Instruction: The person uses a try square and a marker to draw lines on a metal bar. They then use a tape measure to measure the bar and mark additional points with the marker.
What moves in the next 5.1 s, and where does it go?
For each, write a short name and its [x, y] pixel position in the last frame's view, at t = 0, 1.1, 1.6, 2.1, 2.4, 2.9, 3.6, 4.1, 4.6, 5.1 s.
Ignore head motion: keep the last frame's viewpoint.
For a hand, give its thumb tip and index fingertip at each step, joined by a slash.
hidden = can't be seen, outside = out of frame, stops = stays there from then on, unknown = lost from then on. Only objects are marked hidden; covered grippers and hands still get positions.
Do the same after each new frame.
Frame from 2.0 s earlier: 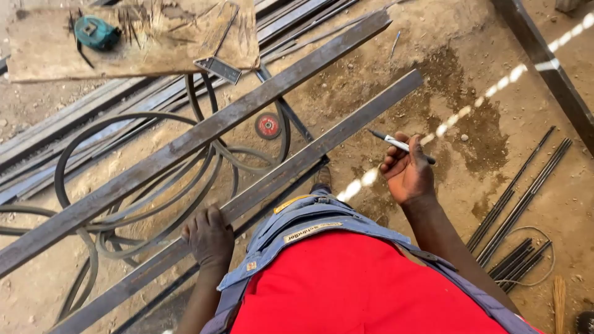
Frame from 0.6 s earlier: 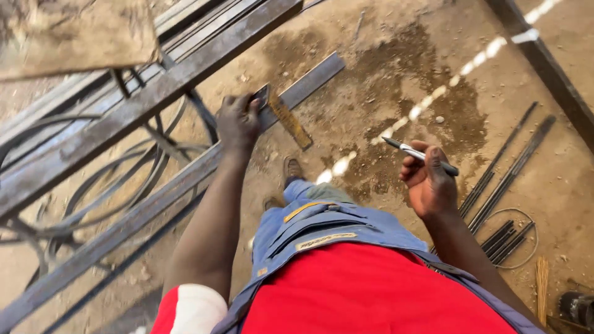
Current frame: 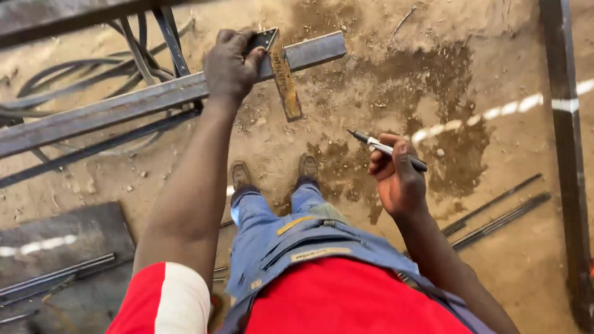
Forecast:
try square with yellow blade: [279, 67] [283, 68] [284, 69] [284, 70] [267, 73] stops
black and white marker: [387, 149] [337, 69] [311, 63] [332, 84] [334, 92] [320, 85] [303, 73] [300, 67] [296, 67] [295, 68]
left hand: [263, 51]/[254, 30] [272, 53]/[259, 33] [274, 55]/[259, 32] [271, 55]/[258, 33] [253, 56]/[240, 36] [250, 60]/[238, 40] [247, 60]/[238, 41] [250, 64]/[237, 46] [246, 60]/[237, 45] [246, 60]/[238, 44]
right hand: [403, 145]/[382, 139] [333, 75]/[334, 61] [308, 70]/[306, 54] [330, 86]/[325, 83] [333, 95]/[328, 84] [319, 89]/[315, 76] [301, 76]/[297, 63] [299, 72]/[296, 59] [295, 73]/[292, 60] [294, 73]/[290, 61]

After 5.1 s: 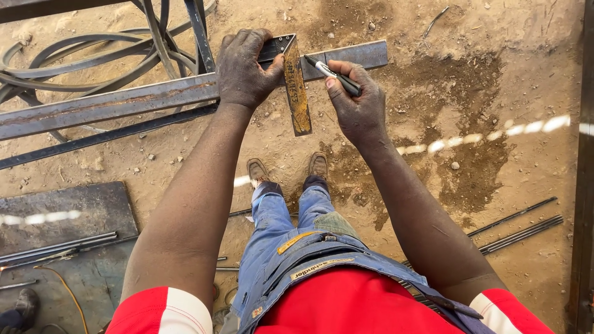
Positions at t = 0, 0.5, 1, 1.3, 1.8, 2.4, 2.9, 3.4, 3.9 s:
try square with yellow blade: [293, 76] [294, 77] [274, 79] [272, 80] [271, 80] [270, 81] [271, 80] [271, 80] [248, 86]
black and white marker: [332, 75] [329, 90] [343, 108] [336, 101] [329, 99] [310, 85] [310, 108] [362, 163] [333, 188]
left hand: [278, 59]/[271, 40] [279, 59]/[271, 40] [260, 62]/[250, 42] [256, 62]/[249, 43] [254, 62]/[247, 45] [254, 63]/[246, 46] [254, 62]/[245, 46] [254, 62]/[249, 54] [243, 73]/[227, 50]
right hand: [330, 81]/[328, 66] [328, 92]/[323, 88] [343, 113]/[337, 101] [336, 107]/[330, 93] [330, 105]/[326, 91] [307, 94]/[305, 78] [307, 108]/[303, 106] [361, 173]/[355, 160] [335, 196]/[334, 178]

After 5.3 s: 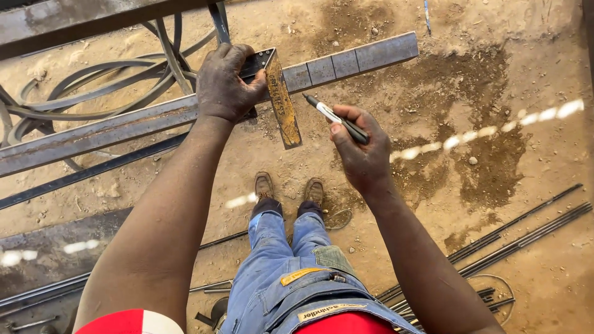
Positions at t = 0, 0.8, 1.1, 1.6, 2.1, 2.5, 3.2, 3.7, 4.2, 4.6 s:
try square with yellow blade: [278, 91] [278, 90] [267, 93] [254, 96] [255, 97] [254, 96] [255, 97] [234, 102] stops
black and white marker: [335, 118] [328, 117] [326, 134] [318, 133] [304, 121] [287, 96] [299, 136] [300, 146] [302, 146] [294, 142]
left hand: [260, 73]/[253, 56] [260, 73]/[252, 57] [253, 74]/[242, 59] [236, 81]/[229, 60] [235, 82]/[229, 61] [235, 81]/[228, 61] [236, 79]/[228, 60] [215, 86]/[207, 68] stops
right hand: [335, 128]/[333, 112] [327, 122]/[324, 113] [325, 140]/[322, 127] [317, 140]/[314, 126] [304, 130]/[300, 116] [286, 106]/[284, 92] [298, 143]/[293, 133] [300, 154]/[296, 143] [302, 154]/[298, 140] [295, 151]/[291, 137]

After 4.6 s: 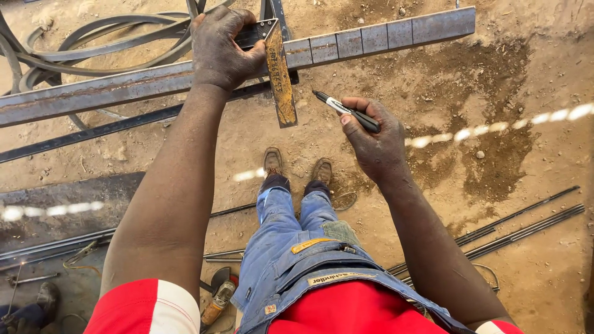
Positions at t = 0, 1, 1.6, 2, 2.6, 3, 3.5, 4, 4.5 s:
try square with yellow blade: [278, 65] [275, 67] [277, 67] [244, 73] [255, 72] stops
black and white marker: [345, 110] [312, 65] [325, 112] [353, 146] [329, 136] [317, 124] [280, 65] [282, 69] [291, 112]
left hand: [260, 45]/[255, 25] [258, 43]/[252, 27] [256, 45]/[253, 27] [225, 52]/[222, 33] [241, 49]/[228, 27] stops
right hand: [346, 119]/[342, 105] [310, 73]/[307, 60] [324, 118]/[320, 112] [351, 152]/[348, 140] [329, 143]/[324, 131] [317, 131]/[313, 119] [278, 71]/[274, 60] [280, 76]/[276, 62] [291, 113]/[287, 117]

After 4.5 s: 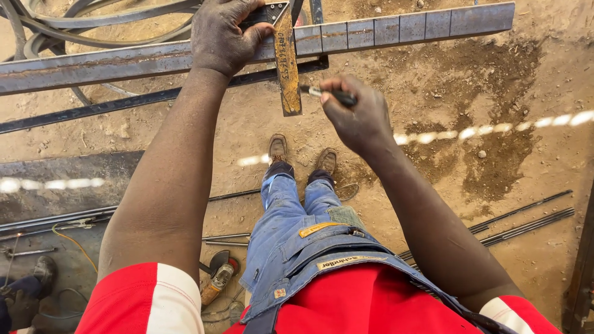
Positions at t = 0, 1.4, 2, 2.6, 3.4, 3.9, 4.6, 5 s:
try square with yellow blade: [285, 51] [257, 52] [256, 52] [256, 53] [238, 53] [231, 54] stops
black and white marker: [327, 95] [350, 170] [318, 101] [280, 51] [308, 116] [293, 110] [277, 125] [277, 101]
left hand: [273, 28]/[264, 2] [244, 31]/[233, 4] [243, 30]/[231, 3] [243, 31]/[229, 2] [224, 28]/[213, 3] [219, 31]/[204, 5] stops
right hand: [327, 96]/[322, 100] [350, 178]/[353, 162] [316, 111]/[316, 98] [276, 59]/[276, 45] [306, 123]/[304, 112] [291, 117]/[290, 105] [274, 132]/[278, 117] [275, 110]/[279, 94]

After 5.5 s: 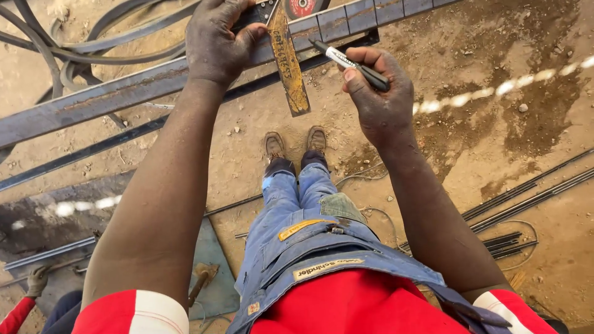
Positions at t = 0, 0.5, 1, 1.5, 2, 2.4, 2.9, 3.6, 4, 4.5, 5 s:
try square with yellow blade: [285, 51] [283, 50] [285, 53] [259, 60] [262, 60] [260, 61] [260, 61] [237, 67] stops
black and white marker: [348, 64] [325, 40] [337, 94] [351, 97] [336, 90] [313, 73] [287, 62] [315, 108] [300, 101] [283, 87] [276, 79]
left hand: [265, 27]/[255, 3] [263, 29]/[253, 2] [265, 28]/[253, 10] [239, 34]/[226, 16] [239, 34]/[217, 33] [238, 33]/[224, 23] [241, 35]/[224, 22] [215, 43]/[189, 45] [215, 43]/[199, 23] [217, 42]/[199, 32] [214, 44]/[198, 29]
right hand: [348, 72]/[347, 55] [323, 48]/[321, 34] [338, 99]/[334, 93] [351, 105]/[350, 91] [337, 99]/[335, 83] [313, 81]/[310, 73] [287, 70]/[285, 66] [314, 116]/[313, 103] [301, 110]/[297, 95] [283, 97]/[278, 81] [278, 88]/[273, 71]

